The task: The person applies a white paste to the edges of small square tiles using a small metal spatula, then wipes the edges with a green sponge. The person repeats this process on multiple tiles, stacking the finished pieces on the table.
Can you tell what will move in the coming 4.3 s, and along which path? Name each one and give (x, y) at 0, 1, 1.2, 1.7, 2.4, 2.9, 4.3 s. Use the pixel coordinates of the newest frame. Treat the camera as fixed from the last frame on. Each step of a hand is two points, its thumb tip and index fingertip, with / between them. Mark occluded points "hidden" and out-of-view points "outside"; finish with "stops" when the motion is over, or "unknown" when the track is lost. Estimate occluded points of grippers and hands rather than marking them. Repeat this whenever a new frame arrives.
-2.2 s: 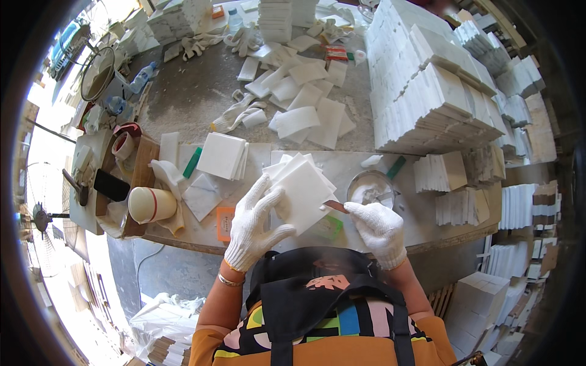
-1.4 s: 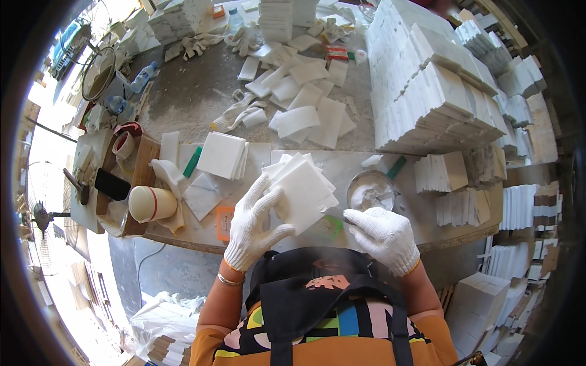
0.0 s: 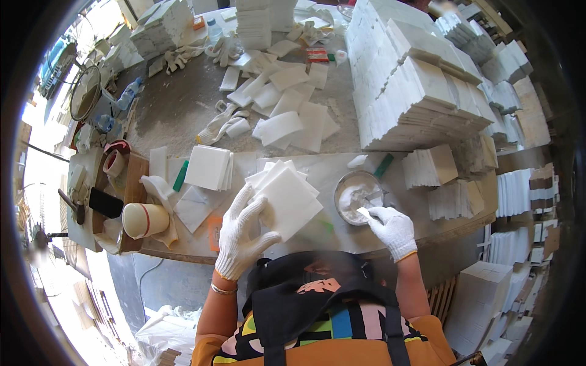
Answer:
small white glue bottle: (357, 162) (362, 150) (363, 147) (338, 214) (332, 214) stops
right hand: (369, 219)/(369, 212) (357, 167)/(355, 154) (366, 162)/(365, 149) (350, 224)/(344, 201) (343, 221)/(340, 202) stops

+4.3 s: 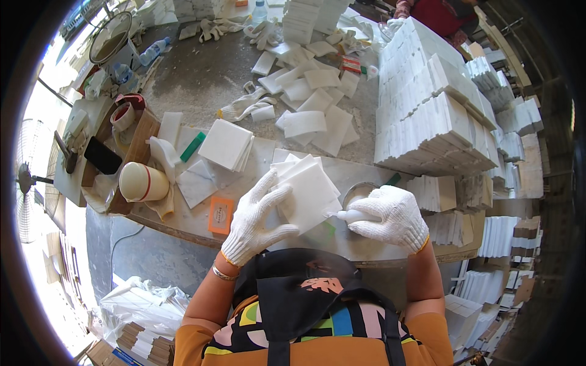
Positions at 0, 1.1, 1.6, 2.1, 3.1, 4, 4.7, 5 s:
small metal spatula: (371, 230) (371, 230) (371, 230) (371, 230) hidden (360, 226) (383, 219) (375, 217)
small white glue bottle: (353, 216) (392, 179) (368, 173) stops
square white marble tile: (306, 197) (306, 197) (306, 197) (306, 197) (401, 211) (359, 200) (360, 199) (331, 195)
left hand: (298, 235)/(288, 188) (307, 247)/(290, 190) (301, 238)/(290, 187) (299, 233)/(293, 180) (389, 215)/(389, 204) (357, 213)/(358, 203) (354, 212)/(352, 195) (328, 202)/(322, 182)
right hand: (357, 225)/(355, 209) (386, 189)/(387, 175) (367, 178)/(367, 168) (397, 189)/(397, 176) (406, 220)/(408, 197) (362, 228)/(362, 224) (384, 228)/(390, 219) (380, 230)/(381, 219)

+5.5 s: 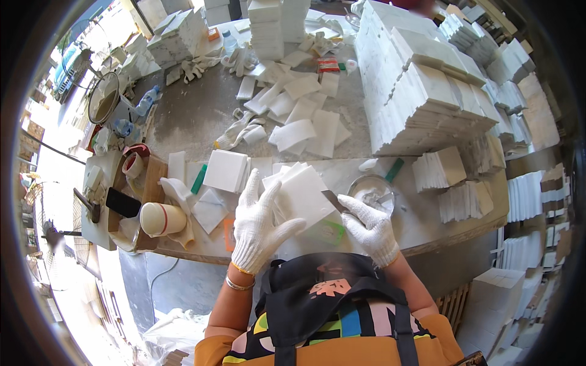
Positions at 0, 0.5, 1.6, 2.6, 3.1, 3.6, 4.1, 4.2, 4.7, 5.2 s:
small metal spatula: (334, 201) (311, 209) hidden (379, 213) (386, 204) stops
square white marble tile: (303, 199) (306, 198) (306, 198) (306, 198) (302, 199) (342, 225) (374, 235) (375, 235) (384, 238) (453, 196)
left hand: (298, 222)/(275, 181) (308, 231)/(291, 184) (300, 238)/(277, 190) (291, 241)/(288, 237) (294, 236)/(297, 234) (323, 250)/(327, 239) (356, 252)/(363, 238) (358, 252)/(365, 237) (364, 249)/(371, 236) (351, 242)/(356, 235)
right hand: (347, 217)/(344, 197) (325, 226)/(320, 205) (350, 249)/(342, 235) (385, 225)/(383, 210) (332, 201)/(334, 203) (370, 231)/(369, 237) (369, 254)/(404, 211) (372, 251)/(407, 210) (401, 240)/(406, 216) (465, 197)/(465, 187)

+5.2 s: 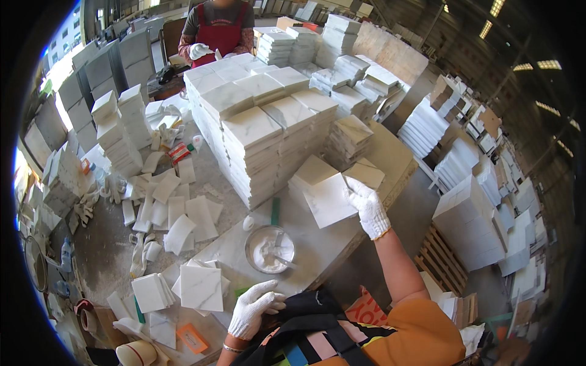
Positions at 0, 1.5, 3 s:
square white marble tile: (331, 200) (331, 172) hidden
left hand: (271, 294)/(274, 285) (261, 299)/(264, 290) (214, 326)/(208, 320)
right hand: (345, 191)/(341, 181) (345, 161)/(339, 153) (236, 272)/(237, 274)

